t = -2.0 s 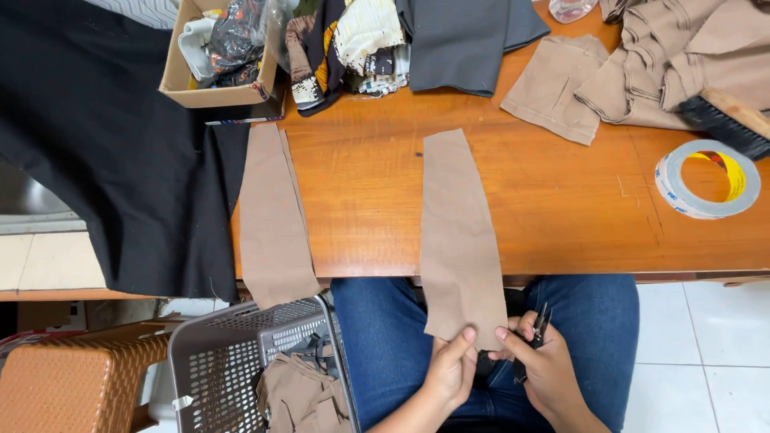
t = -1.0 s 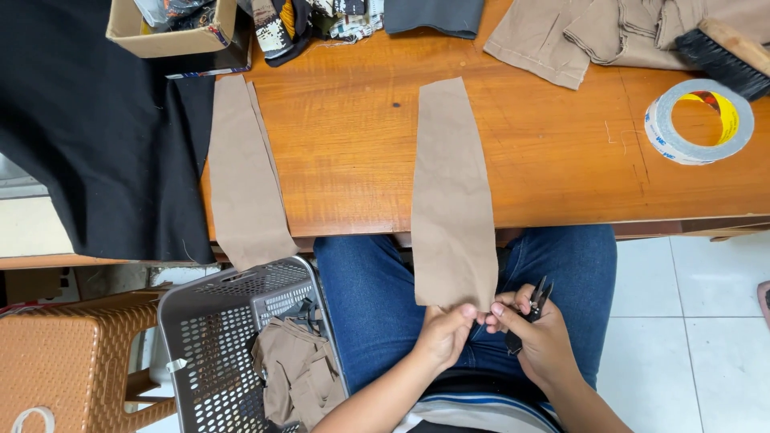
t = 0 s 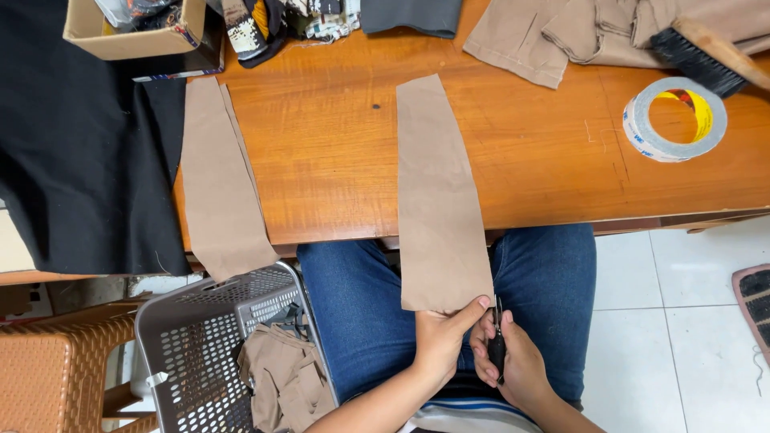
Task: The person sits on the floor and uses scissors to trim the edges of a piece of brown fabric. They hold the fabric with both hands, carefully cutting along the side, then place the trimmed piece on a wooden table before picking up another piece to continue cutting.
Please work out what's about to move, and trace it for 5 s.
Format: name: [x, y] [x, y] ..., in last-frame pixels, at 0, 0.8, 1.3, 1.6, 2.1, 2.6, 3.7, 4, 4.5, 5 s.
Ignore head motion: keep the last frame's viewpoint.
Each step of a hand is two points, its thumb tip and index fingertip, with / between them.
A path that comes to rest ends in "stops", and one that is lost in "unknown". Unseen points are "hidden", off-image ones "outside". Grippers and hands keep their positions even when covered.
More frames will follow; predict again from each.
left hand: [485, 298]/[476, 298] [485, 300]/[473, 290] [491, 302]/[487, 323] [492, 308]/[490, 322] [491, 309]/[487, 326] [489, 310]/[485, 321] [489, 311]/[488, 332] [489, 309]/[489, 339] stops

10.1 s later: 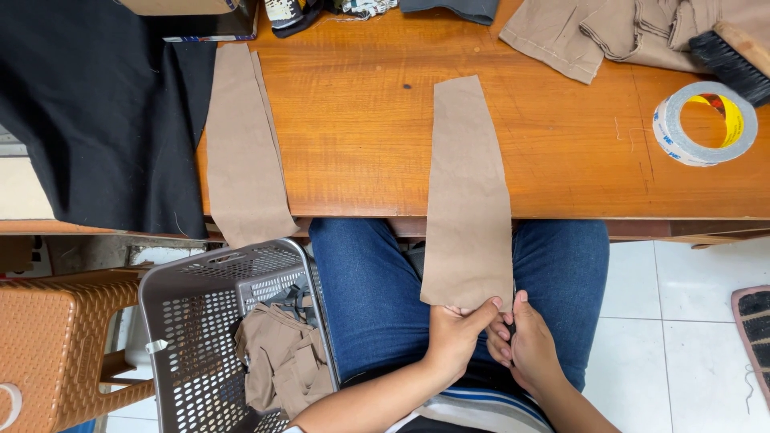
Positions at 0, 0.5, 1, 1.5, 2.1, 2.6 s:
small black thread snips: [514, 319] [514, 318] [519, 309] [520, 310] [531, 316] [577, 298]
left hand: [500, 300]/[503, 310] [500, 300]/[502, 308] [481, 291]/[488, 284] [474, 280]/[483, 257] [477, 256]/[492, 246] [500, 296]/[492, 271]
right hand: [522, 288]/[504, 325] [521, 288]/[503, 327] [501, 298]/[498, 311] [498, 303]/[501, 316] [508, 309]/[512, 317] [560, 275]/[546, 283]

